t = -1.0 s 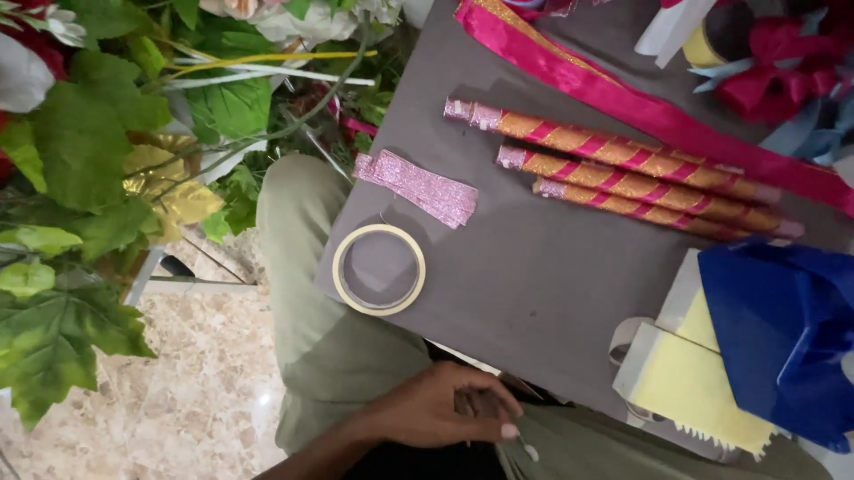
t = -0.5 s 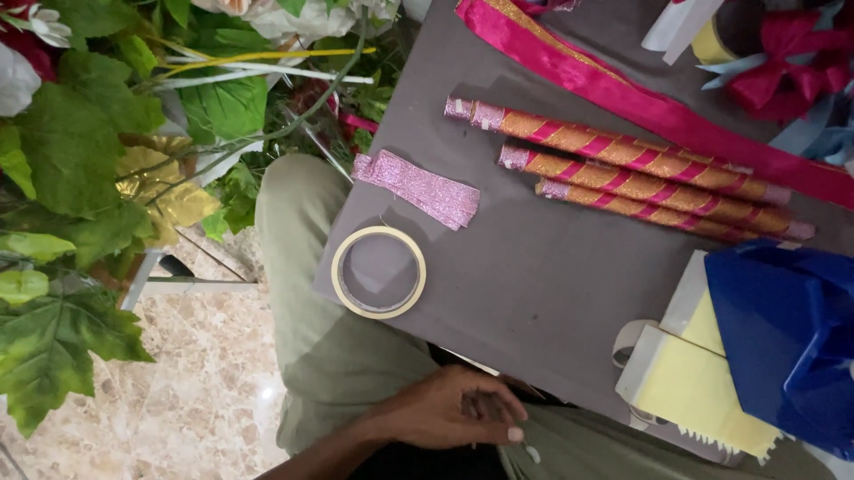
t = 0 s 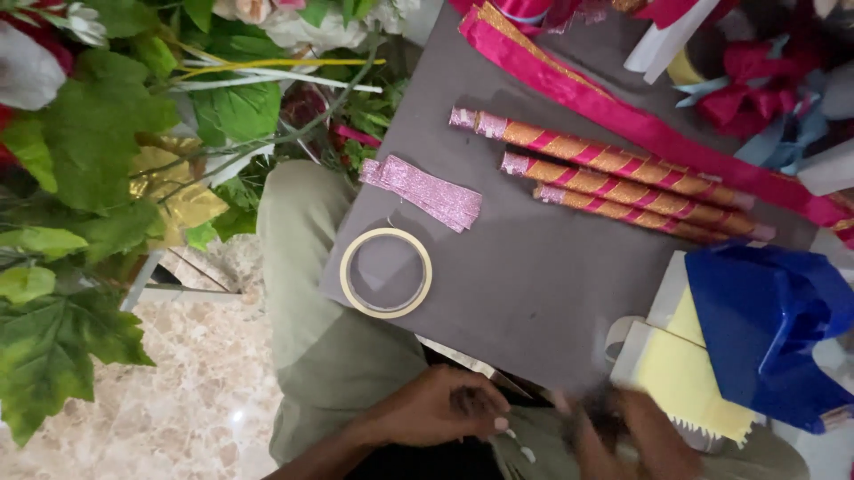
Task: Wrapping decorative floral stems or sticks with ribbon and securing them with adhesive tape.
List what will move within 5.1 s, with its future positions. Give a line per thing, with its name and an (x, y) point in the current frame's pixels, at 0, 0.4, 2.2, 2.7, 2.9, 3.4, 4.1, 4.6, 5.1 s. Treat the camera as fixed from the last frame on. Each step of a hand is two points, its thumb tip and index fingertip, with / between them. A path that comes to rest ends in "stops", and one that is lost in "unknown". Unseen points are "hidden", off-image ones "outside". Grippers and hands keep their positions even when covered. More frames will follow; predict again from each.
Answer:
black-handled scissors: (574, 424) (573, 304) stops
white stick: hidden hidden hidden hidden hidden hidden (549, 447) (405, 429) (422, 386)
pink satin ribbon strip: (643, 131) (643, 131) (643, 131) (643, 131) (643, 131) (643, 131) (643, 131) (643, 131) (667, 126)
left hand: (495, 426)/(499, 417) (475, 432)/(481, 419) unknown
right hand: (571, 420)/(584, 414) (562, 328)/(595, 340) (616, 429)/(624, 433) (625, 441)/(632, 434) (609, 450)/(618, 447) outside outside/(519, 471) (548, 199)/(572, 168) (499, 59)/(510, 39)

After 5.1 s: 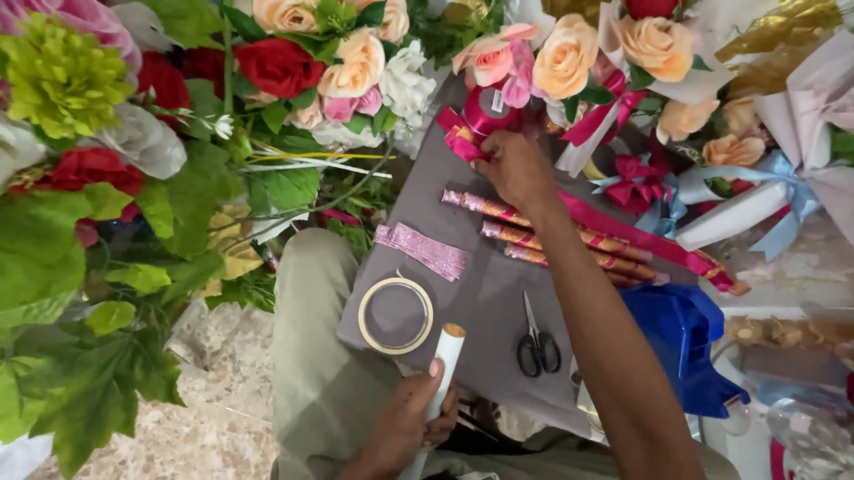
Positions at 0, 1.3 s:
white stick: (434, 397) outside
pink satin ribbon strip: (583, 213) (510, 399)
left hand: (437, 366)/(444, 410) (590, 409)/(575, 469)
right hand: (479, 169)/(485, 158) outside

